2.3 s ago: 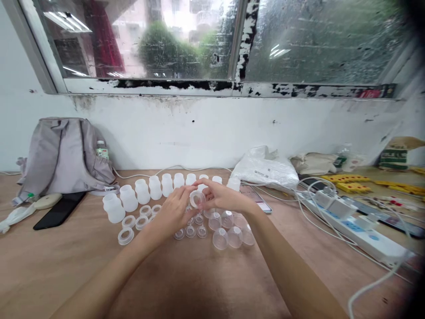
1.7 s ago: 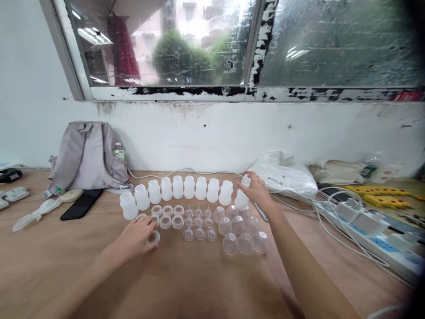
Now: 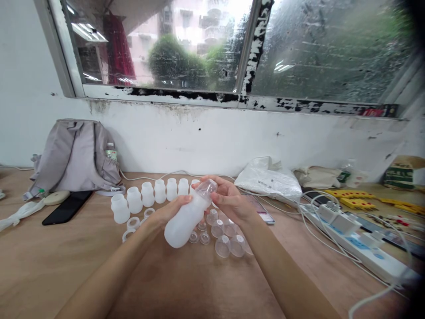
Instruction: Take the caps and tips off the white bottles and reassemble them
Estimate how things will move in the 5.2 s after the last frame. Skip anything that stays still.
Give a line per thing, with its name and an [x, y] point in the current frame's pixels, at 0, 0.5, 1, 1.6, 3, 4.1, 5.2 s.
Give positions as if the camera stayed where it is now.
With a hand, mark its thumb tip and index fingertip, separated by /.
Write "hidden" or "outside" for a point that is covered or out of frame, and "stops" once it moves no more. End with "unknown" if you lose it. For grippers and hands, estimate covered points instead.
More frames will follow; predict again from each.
white bottle: [184, 222] [177, 207] [181, 195] [183, 201] [184, 195] [178, 197] [167, 191]
clear dome cap: [207, 189] [204, 187] [226, 180] hidden hidden hidden [237, 216]
white screw ring: [202, 198] [197, 192] [195, 195] [194, 200] [197, 195] [203, 196] [177, 259]
clear bottle nipple: hidden hidden [201, 193] [201, 198] [203, 193] [206, 194] [177, 256]
left hand: [193, 195]/[206, 213] [193, 202]/[188, 205] [186, 204]/[187, 188] [190, 209]/[190, 195] [184, 201]/[184, 190] [184, 210]/[173, 202] [174, 199]/[169, 184]
right hand: [211, 194]/[201, 181] [202, 190]/[200, 180] [220, 180]/[222, 180] [252, 212]/[250, 206] [192, 198]/[192, 191] [203, 189]/[205, 191] [177, 245]/[182, 240]

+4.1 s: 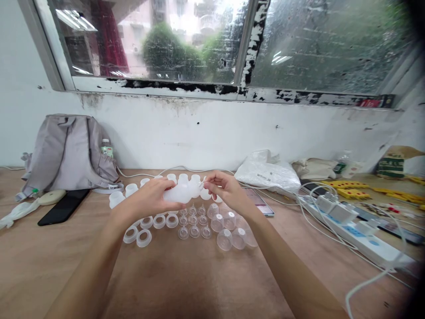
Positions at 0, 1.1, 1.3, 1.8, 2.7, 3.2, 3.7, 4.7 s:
white bottle: [179, 192] [167, 186] [180, 188] [203, 182] [232, 193] stops
white screw ring: [205, 191] [180, 255] [180, 255] [180, 255] [180, 256] [185, 217] [182, 280] [224, 262]
clear bottle nipple: [209, 189] [180, 252] [180, 252] [180, 252] [180, 251] [185, 216] [182, 281] [199, 257]
left hand: [186, 205]/[174, 198] [175, 194]/[169, 180] [185, 199]/[179, 183] [200, 197]/[193, 173] [177, 255]/[181, 244] [178, 218]/[179, 222] [173, 282]/[171, 287] [203, 263]/[206, 241]
right hand: [205, 183]/[206, 185] [179, 241]/[185, 236] [200, 183]/[200, 181] [217, 177]/[214, 178] [239, 183]/[235, 179] [178, 228]/[177, 221] [171, 300]/[172, 289] [220, 260]/[218, 248]

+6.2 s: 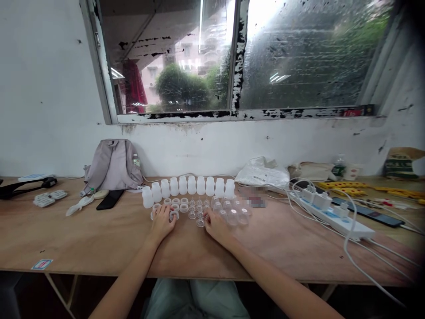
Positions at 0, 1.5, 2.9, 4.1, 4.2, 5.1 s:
white screw ring: [173, 216] [192, 220] [199, 217] [202, 213] stops
clear bottle nipple: [201, 222] [201, 222] [200, 215] [203, 211] [202, 209] [206, 209]
white bottle: [147, 198] [147, 198] [147, 198] [146, 195] [146, 195] [190, 209]
left hand: [174, 216]/[174, 212] [196, 225]/[195, 214] [197, 213]/[198, 212] [153, 193]/[138, 191] [152, 194]/[142, 194] [186, 213]/[189, 202]
right hand: [208, 221]/[203, 218] [205, 220]/[200, 218] [203, 219]/[202, 218] [204, 216]/[200, 207] [205, 215]/[203, 202] [205, 211]/[204, 205]

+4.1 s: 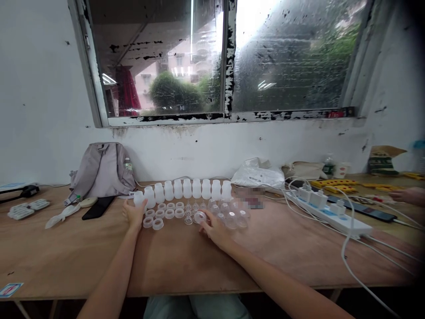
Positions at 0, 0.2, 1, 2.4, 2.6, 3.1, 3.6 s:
white bottle: [139, 201] [138, 201] [186, 214] [185, 216] [188, 218] [188, 216] [189, 221]
clear dome cap: hidden hidden hidden hidden hidden [219, 219] [212, 207]
left hand: [146, 198]/[129, 197] [145, 200]/[134, 200] [182, 219]/[185, 207] [187, 224]/[190, 209] [188, 224]/[192, 211] [190, 224]/[191, 213] [191, 224]/[189, 223]
right hand: [202, 221]/[197, 211] [203, 220]/[199, 206] [203, 215]/[201, 209] [201, 218]/[201, 211] [200, 221]/[198, 215] [218, 210]/[216, 209] [218, 205]/[217, 201]

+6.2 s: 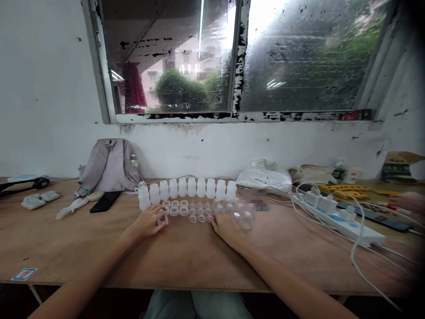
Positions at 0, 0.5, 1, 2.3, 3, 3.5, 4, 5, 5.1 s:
white screw ring: [162, 220] [193, 218] [199, 229] [205, 222] [211, 218] [211, 216] [209, 214] stops
white bottle: [155, 194] [155, 194] [155, 194] [155, 194] [155, 194] [154, 193] [194, 222] [194, 215] [194, 216]
clear bottle nipple: [210, 218] [200, 230] [200, 230] [207, 220] [212, 216] [213, 214] stops
left hand: [166, 222]/[164, 220] [195, 224]/[196, 216] [205, 238]/[204, 224] [203, 226]/[205, 224] [184, 205]/[184, 202] [162, 189]/[161, 188] [205, 220]/[203, 206] [196, 224]/[197, 207] [195, 223]/[197, 207]
right hand: [211, 218]/[211, 218] [208, 226]/[201, 223] [211, 220]/[206, 219] [210, 222]/[209, 220] [214, 221]/[205, 215] [213, 218]/[207, 211] unknown

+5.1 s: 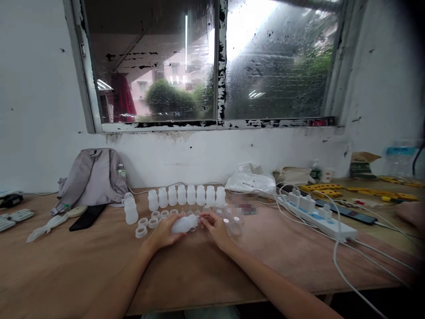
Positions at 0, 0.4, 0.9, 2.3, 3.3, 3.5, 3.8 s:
clear bottle nipple: [201, 219] [199, 219] [199, 220] [201, 222] [203, 227] stops
left hand: [185, 233]/[186, 215] [184, 234]/[186, 215] [185, 233]/[186, 216] [186, 236]/[189, 218] [186, 236]/[190, 219] stops
right hand: [201, 218]/[200, 216] [201, 218]/[201, 216] [201, 218]/[201, 217] [202, 216]/[206, 228] [195, 230]/[194, 222] [197, 224]/[197, 232] [195, 231]/[194, 224]

